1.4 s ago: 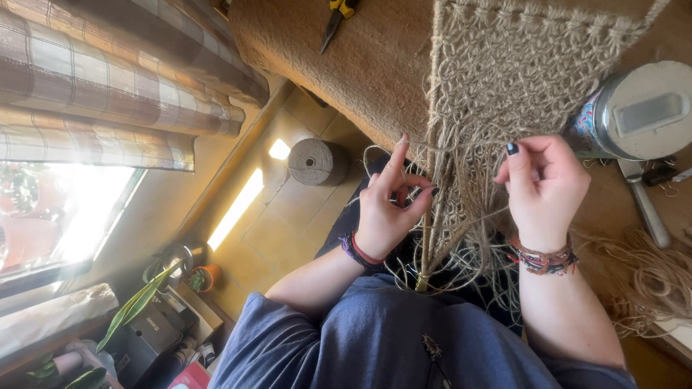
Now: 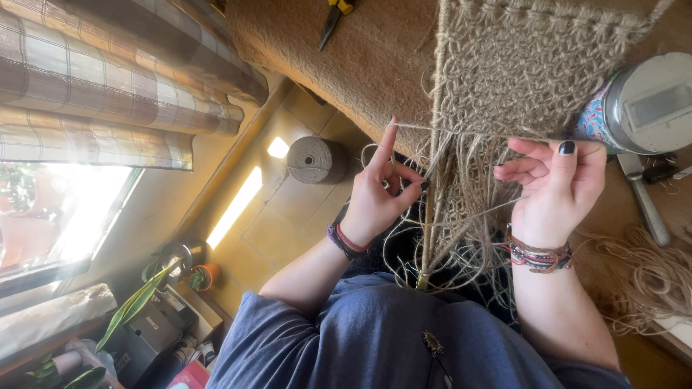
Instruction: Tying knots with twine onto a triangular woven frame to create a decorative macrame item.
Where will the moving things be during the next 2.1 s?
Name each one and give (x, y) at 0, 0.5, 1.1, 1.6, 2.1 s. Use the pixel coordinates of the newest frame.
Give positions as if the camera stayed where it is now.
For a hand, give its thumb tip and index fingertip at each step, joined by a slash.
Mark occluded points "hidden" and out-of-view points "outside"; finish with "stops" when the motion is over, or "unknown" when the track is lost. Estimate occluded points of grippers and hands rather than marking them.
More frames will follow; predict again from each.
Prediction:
strand of jute twine: (460, 132) (437, 174) (438, 181) (420, 189) (432, 177)
left hand: (416, 187)/(392, 121) (433, 189)/(444, 185) (429, 192)/(431, 185) (369, 165)/(378, 138) (420, 177)/(401, 189)
right hand: (565, 146)/(559, 152) (475, 194)/(450, 176) (448, 169)/(454, 166) (451, 170)/(464, 164) (456, 169)/(455, 168)

